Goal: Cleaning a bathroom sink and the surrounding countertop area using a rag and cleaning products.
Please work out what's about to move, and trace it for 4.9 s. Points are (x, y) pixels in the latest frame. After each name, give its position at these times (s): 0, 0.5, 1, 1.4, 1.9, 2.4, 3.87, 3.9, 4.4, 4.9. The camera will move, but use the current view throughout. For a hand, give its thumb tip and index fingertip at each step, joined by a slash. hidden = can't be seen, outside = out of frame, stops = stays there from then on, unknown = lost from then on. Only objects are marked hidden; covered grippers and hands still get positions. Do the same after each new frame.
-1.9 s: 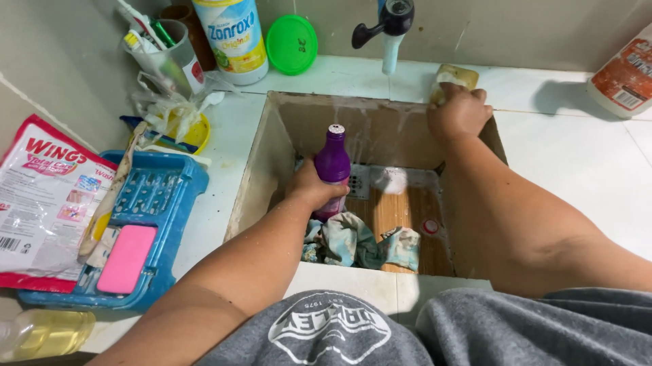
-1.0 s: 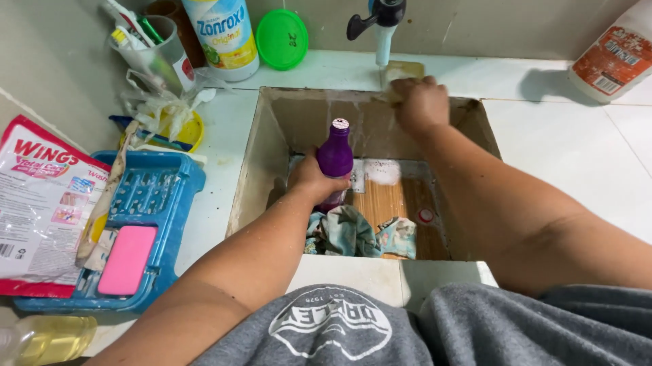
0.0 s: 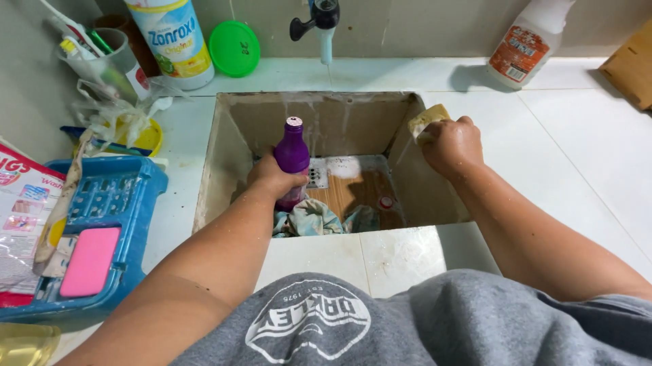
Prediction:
purple cleaner bottle: (291, 161) (273, 158) (258, 177) (259, 180) (257, 178) (254, 177) (272, 177) (272, 177) (277, 178) (278, 179)
yellow soapy sponge: (429, 122) (415, 105) (419, 128) (424, 138) (445, 165) (431, 115) (315, 238) (319, 240) (319, 231) (327, 228)
left hand: (307, 181)/(278, 150) (294, 176)/(265, 149) (277, 199)/(242, 163) (276, 207)/(240, 168) (276, 206)/(240, 167) (275, 202)/(238, 165) (296, 203)/(252, 170) (296, 204)/(253, 171) (296, 212)/(260, 175) (298, 211)/(263, 173)
right hand: (430, 143)/(426, 133) (409, 131)/(408, 120) (421, 154)/(427, 155) (423, 162)/(426, 163) (455, 195)/(442, 182) (436, 139)/(425, 126) (338, 252)/(323, 238) (340, 254)/(323, 241) (334, 254)/(327, 236) (339, 251)/(336, 231)

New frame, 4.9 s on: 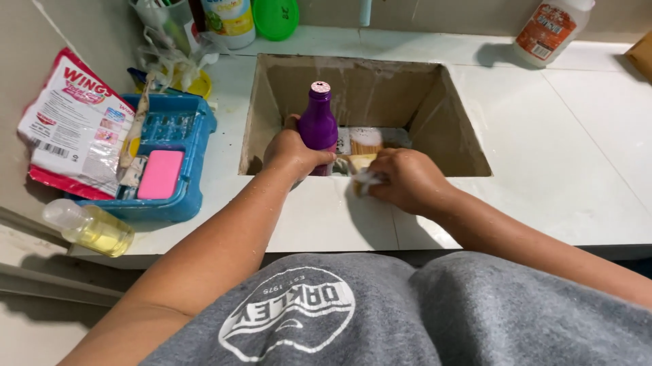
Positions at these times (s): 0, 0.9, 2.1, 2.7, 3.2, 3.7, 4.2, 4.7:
purple cleaner bottle: (318, 129) (327, 132) (325, 132) (312, 123) (299, 127) (297, 126) (295, 127) (292, 126)
yellow soapy sponge: (362, 172) (429, 170) (392, 172) (387, 159) (425, 170) (437, 169) (421, 173) (402, 172)
left hand: (334, 160)/(304, 124) (334, 165)/(320, 116) (323, 136)/(347, 123) (312, 152)/(305, 105) (311, 152)/(284, 110) (311, 153)/(282, 111) (310, 154)/(281, 113) (308, 153)/(276, 112)
right hand: (371, 192)/(369, 176) (438, 184)/(443, 167) (395, 186)/(395, 169) (397, 166)/(397, 157) (430, 182)/(434, 170) (434, 177)/(441, 165) (419, 180)/(421, 169) (402, 181)/(402, 169)

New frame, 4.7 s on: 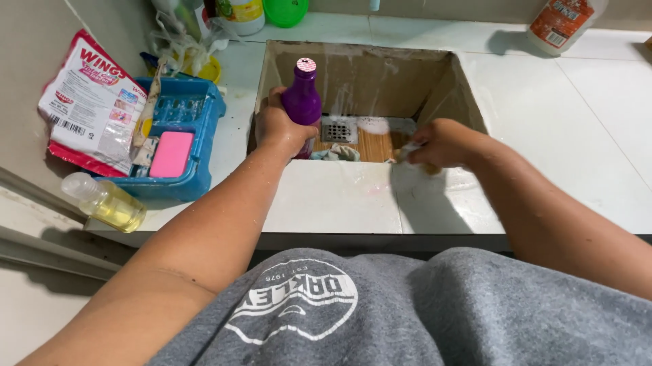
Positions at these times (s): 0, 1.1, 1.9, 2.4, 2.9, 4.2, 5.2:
purple cleaner bottle: (302, 105) (298, 102) (300, 100) (300, 101) (300, 100) (324, 99) (381, 96)
yellow soapy sponge: (413, 155) (343, 155) (399, 154) (428, 159) (391, 159) (369, 159) (417, 162)
left hand: (318, 133)/(286, 91) (318, 126)/(284, 85) (317, 128)/(284, 88) (319, 129)/(285, 90) (317, 126)/(282, 86) (337, 115)/(313, 86) (366, 149)/(353, 121)
right hand: (412, 163)/(412, 152) (347, 160)/(349, 154) (398, 159)/(398, 150) (436, 183)/(437, 167) (392, 178)/(392, 154) (384, 181)/(371, 148) (432, 173)/(423, 154)

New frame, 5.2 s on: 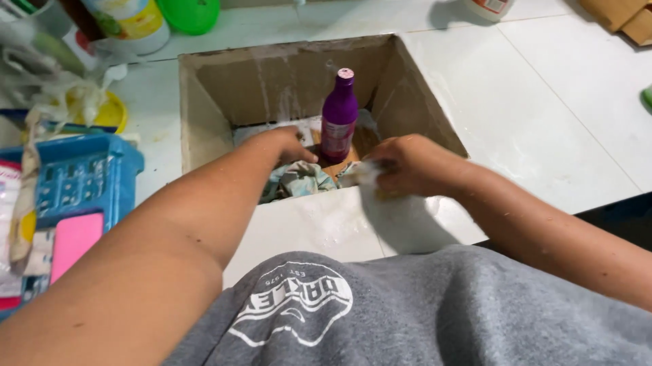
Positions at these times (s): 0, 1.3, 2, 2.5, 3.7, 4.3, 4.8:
yellow soapy sponge: (366, 177) (266, 175) (142, 200) (124, 205) (125, 205) (141, 197) (304, 167)
small clear bottle of yellow liquid: outside outside outside outside outside outside (304, 84)
blue tray with soap, toothbrush and packet: (66, 219) outside outside outside (45, 200) stops
left hand: (315, 160)/(296, 130) (102, 195)/(76, 172) (78, 226)/(24, 193) (75, 229)/(12, 194) outside outside (340, 97)/(318, 38)
right hand: (383, 187)/(370, 166) (278, 185)/(263, 163) (167, 203)/(149, 189) (152, 210)/(132, 197) (146, 212)/(134, 194) (168, 202)/(152, 186) (320, 177)/(302, 156)

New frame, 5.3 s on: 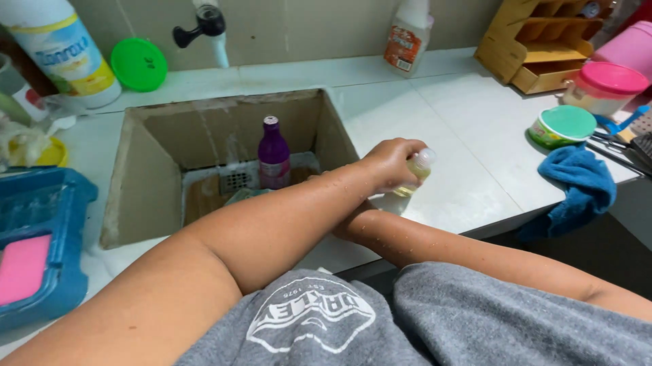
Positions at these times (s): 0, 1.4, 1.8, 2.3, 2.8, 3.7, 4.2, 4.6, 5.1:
yellow soapy sponge: hidden (104, 221) (133, 207) (119, 207) (61, 244) outside (98, 231) (1, 307) (20, 282)
small clear bottle of yellow liquid: (413, 173) (343, 189) hidden hidden hidden hidden hidden hidden hidden
blue tray with soap, toothbrush and packet: (28, 244) (14, 216) (42, 221) (32, 195) (30, 169) (42, 130) (32, 133) (31, 127) (37, 145)
left hand: (421, 188)/(432, 156) outside outside outside outside outside outside outside outside
right hand: (308, 213)/(306, 199) (134, 227)/(114, 215) (148, 213)/(136, 197) (149, 219)/(131, 203) (91, 260)/(56, 260) outside (121, 245)/(99, 230) (58, 306)/(24, 310) (67, 286)/(42, 284)

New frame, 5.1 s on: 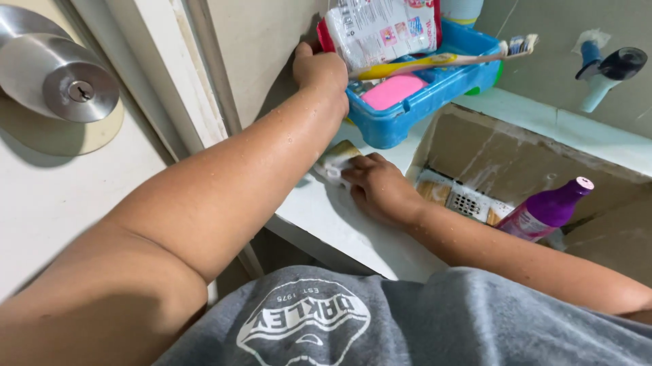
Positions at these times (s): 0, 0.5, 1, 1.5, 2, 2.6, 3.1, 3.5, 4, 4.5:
yellow soapy sponge: (337, 164) (335, 160) (333, 149) (336, 159) (350, 138) (350, 153) (349, 159) (348, 161) (349, 163) (408, 148)
blue tray with soap, toothbrush and packet: (410, 81) (415, 83) (418, 73) (415, 67) (419, 65) (405, 77) (402, 77) (400, 81) (403, 89) (398, 88)
left hand: (328, 63)/(304, 41) (331, 62)/(319, 42) (329, 48)/(330, 35) (323, 43)/(323, 30) (331, 47)/(321, 26) (323, 68)/(321, 47) (319, 73)/(311, 56) (319, 76)/(311, 58) (323, 78)/(314, 57) (316, 79)/(315, 61)
right hand: (356, 190)/(343, 176) (362, 185)/(341, 173) (351, 184)/(339, 165) (343, 199)/(340, 177) (346, 177)/(352, 157) (348, 186)/(352, 169) (352, 197)/(350, 172) (362, 196)/(356, 176) (351, 196)/(346, 171) (396, 183)/(395, 163)

